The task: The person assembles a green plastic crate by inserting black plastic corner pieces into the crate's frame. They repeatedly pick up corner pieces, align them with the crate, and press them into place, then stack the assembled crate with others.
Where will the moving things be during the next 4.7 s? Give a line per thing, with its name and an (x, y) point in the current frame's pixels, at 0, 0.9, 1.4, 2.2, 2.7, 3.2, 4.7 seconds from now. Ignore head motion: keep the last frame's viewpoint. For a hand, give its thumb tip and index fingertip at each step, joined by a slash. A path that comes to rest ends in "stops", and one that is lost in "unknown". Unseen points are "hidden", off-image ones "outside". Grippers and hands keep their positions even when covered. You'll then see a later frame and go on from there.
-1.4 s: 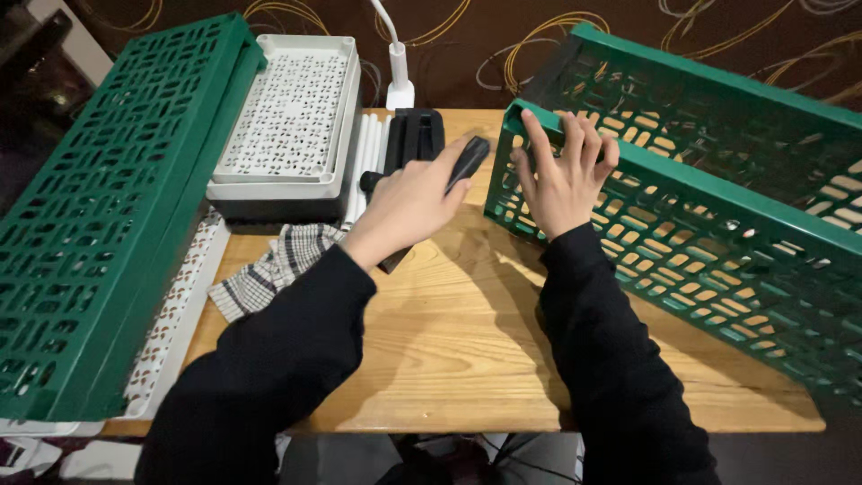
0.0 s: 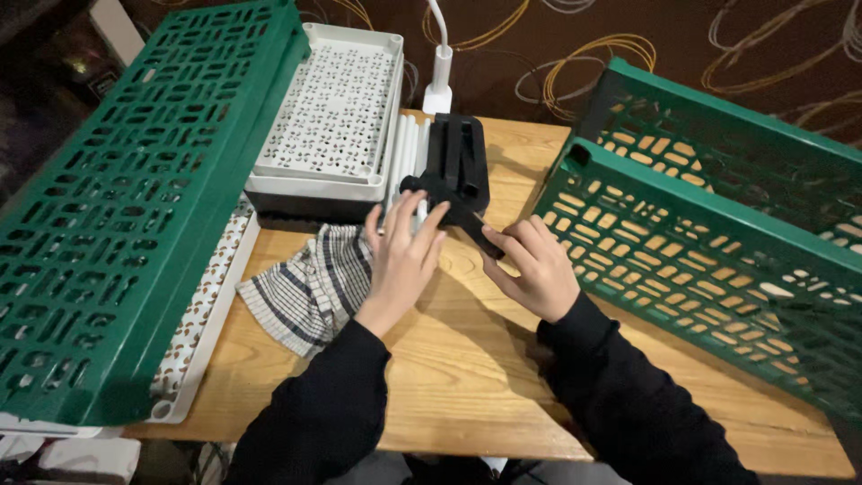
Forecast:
black plastic tube: (465, 218) (424, 155) stops
green perforated plastic panel: (707, 276) (707, 276) (707, 276) (707, 276) (707, 276) (707, 276) (855, 313)
green perforated plastic panel with black posts: (727, 155) (727, 155) (727, 155) (727, 155) (727, 155) (727, 155) (759, 176)
black plastic tube: (593, 108) (593, 108) (593, 108) (593, 108) (593, 108) (593, 108) (579, 167)
left hand: (442, 235)/(445, 206) (399, 228)/(397, 198) (397, 227)/(395, 194) (397, 229)/(395, 198) (400, 229)/(397, 196) (473, 238)/(476, 203) (584, 254)/(613, 222)
right hand: (487, 256)/(486, 231) (416, 190)/(412, 164) (419, 193)/(414, 162) (417, 194)/(414, 165) (416, 195)/(413, 166) (507, 219)/(510, 191) (603, 251)/(634, 224)

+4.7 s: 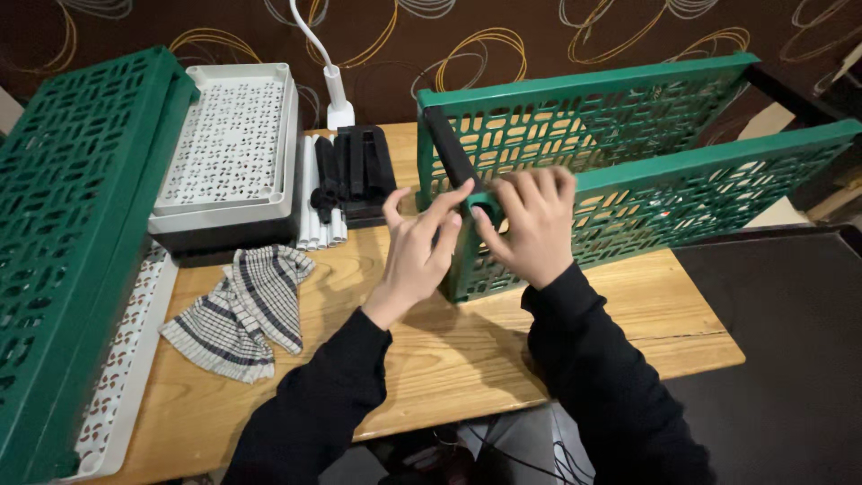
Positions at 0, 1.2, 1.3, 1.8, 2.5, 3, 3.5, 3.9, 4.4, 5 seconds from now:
green perforated plastic panel: (653, 209) (647, 208) (644, 208) (650, 209) (646, 213) (650, 209) (672, 176) (645, 147) (644, 165) (629, 174)
green perforated plastic panel with black posts: (586, 124) (582, 121) (580, 119) (585, 124) (588, 124) (588, 124) (584, 106) (529, 105) (526, 122) (505, 134)
black plastic tube: (448, 148) (449, 148) (450, 145) (450, 149) (460, 144) (460, 144) (492, 131) (506, 149) (517, 165) (509, 182)
black plastic tube: hidden (440, 263) (440, 263) (440, 263) (434, 241) (440, 232) (460, 219) (476, 240) (486, 257) (484, 277)
left hand: (461, 218)/(474, 185) (454, 201)/(464, 188) (458, 199)/(462, 184) (457, 205)/(463, 174) (434, 296)/(447, 270) (446, 285)/(455, 261) (479, 275)/(489, 242) (504, 281)/(510, 249) (512, 293)/(521, 262) (492, 297)/(492, 272)
right hand: (477, 212)/(493, 183) (485, 217)/(476, 168) (485, 215)/(478, 167) (484, 218)/(480, 172) (450, 321)/(436, 302) (461, 305)/(449, 276) (501, 290)/(486, 264) (533, 300)/(515, 270) (522, 310)/(520, 296) (523, 315)/(524, 294)

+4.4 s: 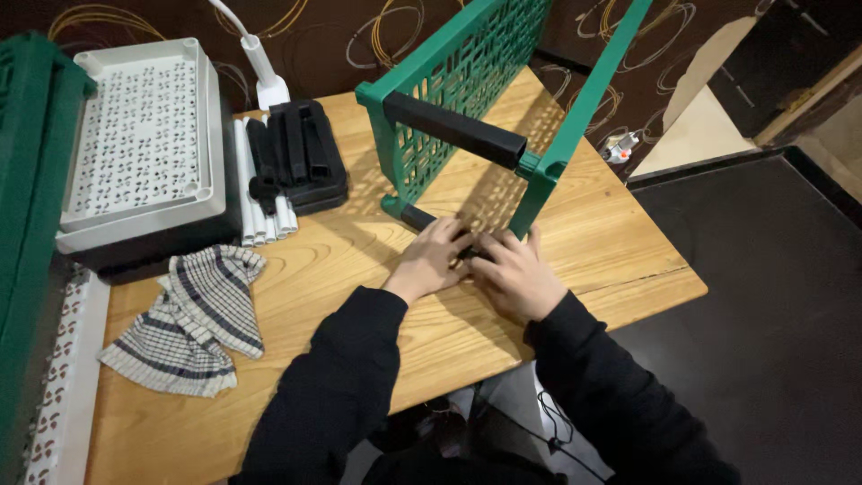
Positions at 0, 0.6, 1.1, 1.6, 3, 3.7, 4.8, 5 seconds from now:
green perforated plastic panel: (586, 115) (572, 126) (571, 132) (568, 125) (570, 122) (574, 128) (610, 135) (581, 133)
green perforated plastic panel with black posts: (458, 81) (439, 97) (434, 95) (439, 90) (434, 79) (435, 79) (521, 63) (522, 48)
black plastic tube: (455, 129) (451, 148) (454, 151) (444, 146) (411, 143) (373, 143) (383, 100) (361, 73)
black plastic tube: (438, 232) (437, 252) (436, 249) (430, 246) (394, 230) hidden hidden hidden
left hand: (470, 264)/(475, 232) (449, 271)/(447, 245) (441, 268)/(443, 236) (430, 259)/(434, 237) (493, 252)/(476, 218) (467, 252)/(445, 230) (436, 205)/(416, 148) (396, 169)/(375, 140)
right hand: (480, 281)/(476, 267) (484, 284)/(483, 263) (481, 282)/(478, 265) (475, 280)/(469, 261) (519, 217)/(550, 188) (502, 201)/(520, 168) (458, 163)/(463, 130) (445, 167)/(445, 122)

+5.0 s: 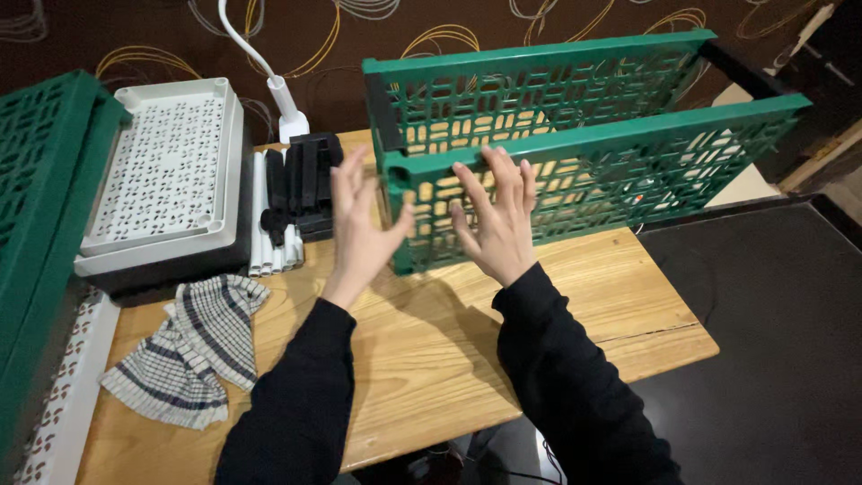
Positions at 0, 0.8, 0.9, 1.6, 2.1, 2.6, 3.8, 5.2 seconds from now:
green perforated plastic panel: (593, 182) (536, 175) (530, 175) (501, 200) (515, 201) (536, 205) (520, 181) (449, 190)
green perforated plastic panel with black posts: (539, 94) (522, 79) (514, 82) (497, 109) (519, 103) (545, 114) (634, 134) (581, 170)
black plastic tube: (382, 115) (354, 82) (353, 83) (351, 96) (366, 95) (370, 86) (502, 30) hidden
left hand: (409, 206)/(390, 178) (571, 196)/(579, 161) (592, 196)/(602, 162) (649, 188)/(662, 148) (649, 190)/(651, 163) (664, 222)/(655, 184) (621, 256)/(646, 216) (521, 361)/(490, 291)
right hand: (457, 206)/(459, 165) (582, 195)/(598, 162) (605, 195)/(628, 168) (704, 203)/(751, 184) (738, 194)/(798, 175) (764, 203)/(786, 190) (686, 248)/(708, 250) (509, 331)/(521, 326)

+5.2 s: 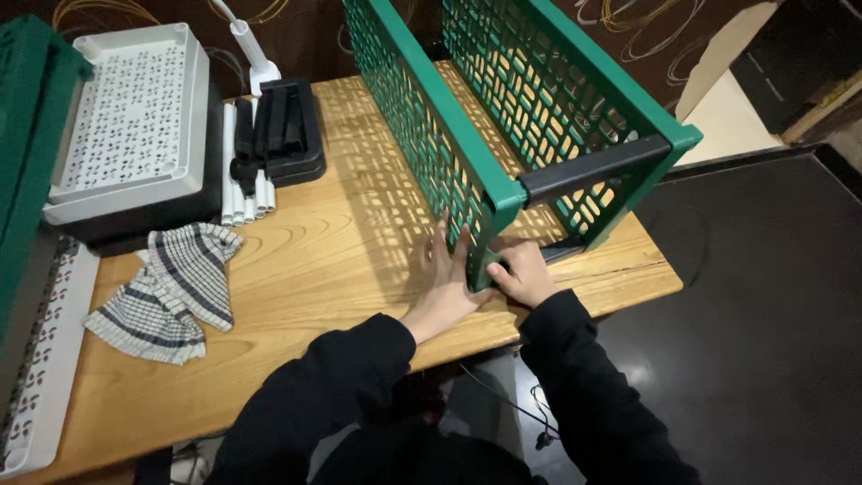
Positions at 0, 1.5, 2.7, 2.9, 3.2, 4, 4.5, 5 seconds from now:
green perforated plastic panel: (424, 128) (360, 126) (288, 131) (237, 138) (37, 145) outside outside outside
green perforated plastic panel with black posts: (552, 101) (486, 109) (486, 109) (486, 109) (486, 109) hidden hidden hidden
left hand: (497, 295)/(463, 225) (420, 304)/(396, 237) (436, 311)/(385, 238) (396, 305)/(348, 238) (257, 300)/(199, 248) outside outside outside
right hand: (484, 267)/(498, 264) (385, 203)/(399, 165) (383, 264)/(357, 238) (354, 264)/(330, 235) (221, 241)/(177, 197) outside outside outside

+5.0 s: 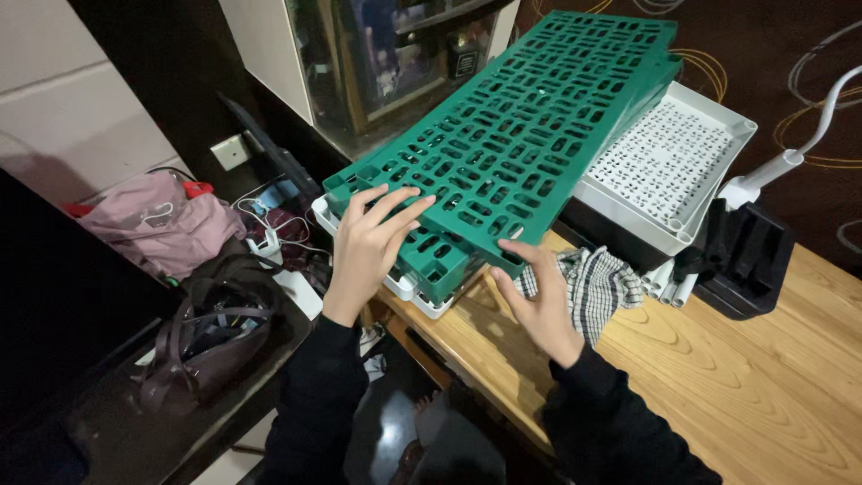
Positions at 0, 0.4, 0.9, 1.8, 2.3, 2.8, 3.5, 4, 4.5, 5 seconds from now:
left hand: (417, 225)/(430, 196) (407, 220)/(419, 191) (354, 212)/(359, 184) (350, 216)/(356, 187) (353, 220)/(363, 189) (391, 247)/(358, 196) (418, 293)/(392, 279) (422, 284)/(392, 258) (424, 284)/(405, 254) (421, 282)/(401, 255)
right hand: (496, 271)/(506, 243) (480, 268)/(491, 245) (403, 275)/(401, 249) (426, 298)/(403, 239) (439, 305)/(408, 245) (429, 295)/(419, 245) (442, 291)/(447, 232) (477, 227)/(492, 191) (471, 226)/(483, 209) (464, 230)/(479, 214)

